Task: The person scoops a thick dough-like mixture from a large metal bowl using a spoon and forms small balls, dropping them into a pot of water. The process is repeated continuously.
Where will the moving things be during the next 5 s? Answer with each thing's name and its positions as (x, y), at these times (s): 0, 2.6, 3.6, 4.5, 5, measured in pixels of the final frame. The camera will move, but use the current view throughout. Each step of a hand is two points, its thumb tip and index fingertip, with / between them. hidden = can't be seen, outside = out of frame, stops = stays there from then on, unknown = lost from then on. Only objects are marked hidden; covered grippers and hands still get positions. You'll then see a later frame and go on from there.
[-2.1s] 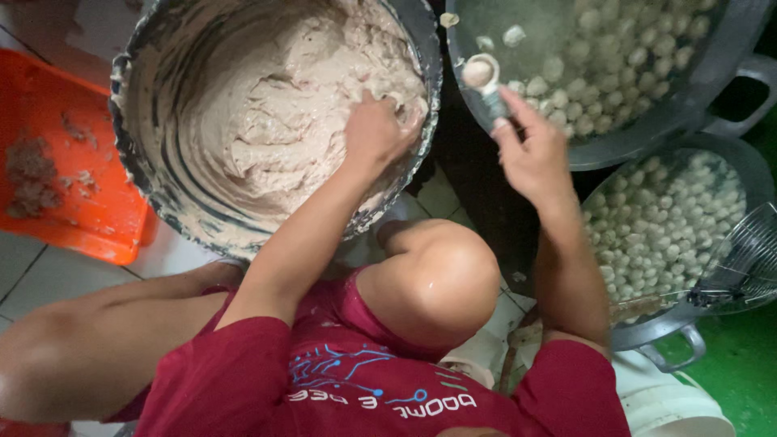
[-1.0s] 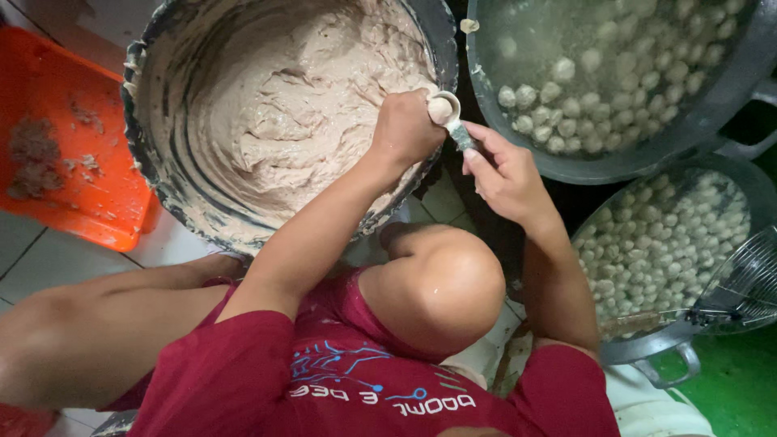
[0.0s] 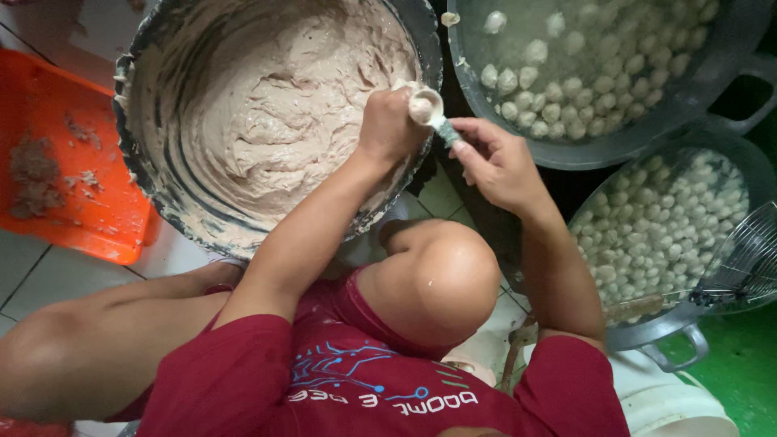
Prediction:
small white scoop spoon with grey-green handle: (435, 118) hidden (394, 10) (378, 44) (386, 43)
left hand: (435, 108)/(432, 103) (331, 72)/(328, 98) (374, 113)/(348, 41) (342, 103)/(336, 72) (333, 107)/(324, 96)
right hand: (458, 145)/(450, 124) outside (396, 22)/outside (380, 49)/(361, 14) (380, 32)/outside

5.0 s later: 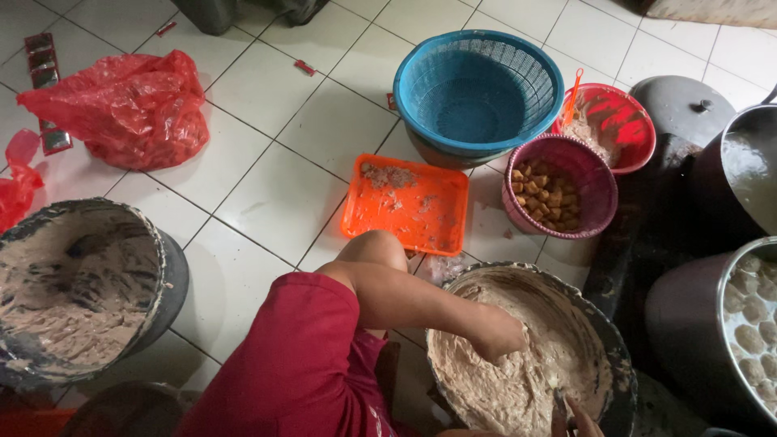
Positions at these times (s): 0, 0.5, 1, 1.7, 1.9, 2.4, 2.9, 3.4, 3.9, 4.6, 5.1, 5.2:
small white scoop spoon with grey-green handle: (559, 392) (560, 391) outside outside outside outside outside outside outside outside outside outside
left hand: (499, 362)/(499, 351) (498, 359)/(502, 347) (430, 374)/(462, 341) outside/(533, 426) outside/(537, 429) outside/(534, 432) (522, 432)/(523, 416) outside outside/(533, 430) (532, 427)/(534, 396) outside/(542, 436) outside/(542, 436)
right hand: (564, 386)/(576, 371) (570, 383)/(580, 370) outside outside outside outside outside outside outside outside outside outside

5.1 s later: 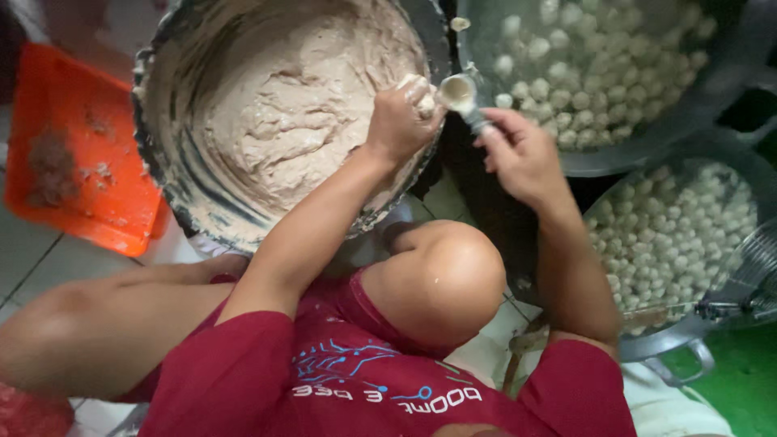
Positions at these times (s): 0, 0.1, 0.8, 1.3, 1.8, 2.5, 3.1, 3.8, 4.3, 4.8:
small white scoop spoon with grey-green handle: (466, 106) (458, 108) (453, 119) (476, 106) (502, 80) (542, 63) (548, 73) (436, 127) (445, 123) (483, 102)
left hand: (443, 101)/(430, 101) (441, 102)/(431, 101) (451, 110)/(438, 103) (439, 107)/(427, 104) (445, 106)/(435, 105) (278, 78)/(275, 73) (376, 176)/(366, 155) (437, 112)/(428, 109) (441, 114)/(432, 103) (434, 106)/(418, 111)
right hand: (491, 129)/(485, 112) (476, 136)/(470, 114) (474, 149)/(464, 121) (496, 133)/(493, 102) (505, 117)/(505, 89) (540, 100)/(554, 60) (546, 106)/(561, 75) (464, 156)/(454, 130) (469, 156)/(459, 127) (502, 134)/(499, 105)

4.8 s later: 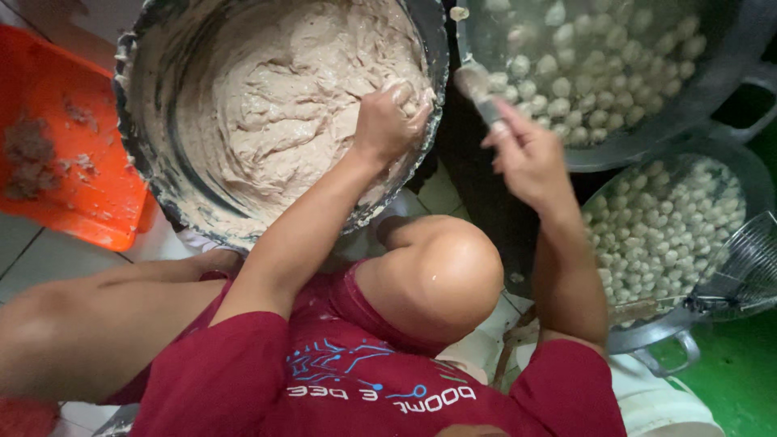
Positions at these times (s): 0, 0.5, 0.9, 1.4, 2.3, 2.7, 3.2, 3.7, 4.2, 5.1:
small white scoop spoon with grey-green handle: (480, 95) (488, 80) (436, 118) (525, 67) (486, 89) (460, 101) (443, 115) (457, 104) (519, 70) (451, 107)
left hand: (429, 98)/(413, 103) (432, 96)/(425, 94) (432, 90)/(418, 98) (416, 52)/(389, 55) (437, 92)/(424, 97) (423, 105)/(413, 99) (439, 106)/(429, 101) (445, 98)/(431, 98) (400, 22)/(358, 21) (440, 101)/(426, 104)
right hand: (498, 128)/(495, 98) (498, 123)/(500, 90) (464, 145)/(452, 118) (529, 103)/(541, 74) (496, 127)/(499, 89) (477, 140)/(475, 105) (464, 150)/(457, 116) (477, 138)/(476, 101) (522, 103)/(534, 72) (475, 140)/(469, 119)

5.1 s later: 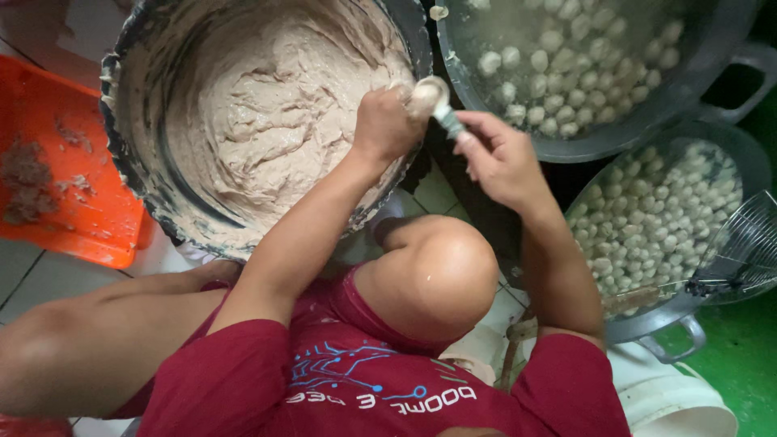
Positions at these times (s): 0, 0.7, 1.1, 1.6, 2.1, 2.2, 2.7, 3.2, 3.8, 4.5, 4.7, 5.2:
small white scoop spoon with grey-green handle: (439, 106) (470, 84) (437, 110) (440, 99) (482, 65) (508, 59) (422, 115) (508, 54) (430, 115) (451, 100) (454, 102) (450, 107)
left hand: (428, 101)/(415, 104) (417, 103)/(400, 96) (428, 101)/(417, 104) (410, 74)/(404, 75) (408, 81)/(397, 84) (416, 82)/(404, 84) (418, 107)/(398, 84) (405, 107)/(390, 105) (422, 106)/(414, 106) (412, 98)/(356, 57) (376, 55)/(337, 31) (416, 105)/(405, 104)
right hand: (466, 138)/(458, 117) (485, 122)/(486, 86) (457, 144)/(452, 110) (458, 133)/(445, 105) (490, 96)/(491, 64) (508, 79)/(519, 53) (449, 142)/(433, 121) (513, 88)/(520, 66) (460, 141)/(448, 122) (472, 130)/(462, 106) (472, 137)/(465, 113) (472, 130)/(469, 111)

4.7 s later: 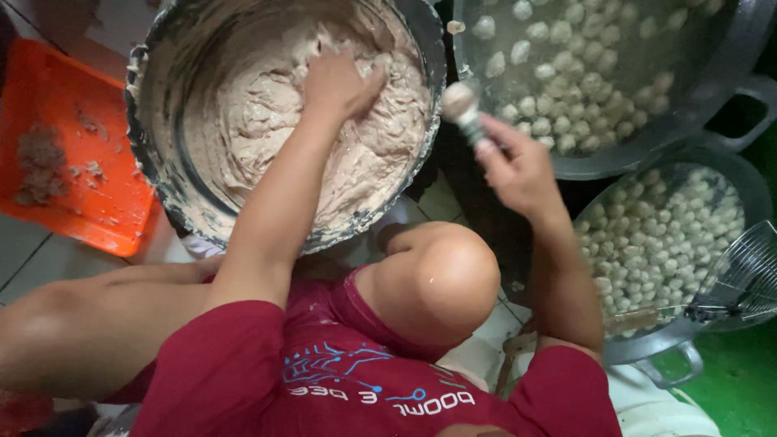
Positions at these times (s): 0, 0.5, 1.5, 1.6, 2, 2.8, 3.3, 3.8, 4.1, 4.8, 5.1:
small white scoop spoon with grey-green handle: (465, 114) (461, 119) (445, 128) (472, 105) (460, 119) (452, 126) (538, 82) (449, 121) (458, 114) (493, 95) (453, 123)
left hand: (391, 65)/(355, 39) (428, 115)/(417, 113) (438, 117)/(427, 111) (420, 109)/(409, 113) (432, 114)/(420, 115) (441, 115)/(436, 109) (435, 34)/(407, 14) (431, 114)/(423, 111) (437, 115)/(425, 116) (428, 113)/(411, 106) (435, 120)/(426, 113)
right hand: (480, 149)/(475, 125) (481, 143)/(478, 124) (466, 158)/(458, 131) (487, 144)/(486, 111) (481, 148)/(478, 117) (472, 154)/(461, 133) (537, 114)/(553, 86) (468, 155)/(463, 130) (480, 145)/(476, 116) (502, 130)/(507, 99) (475, 156)/(471, 124)

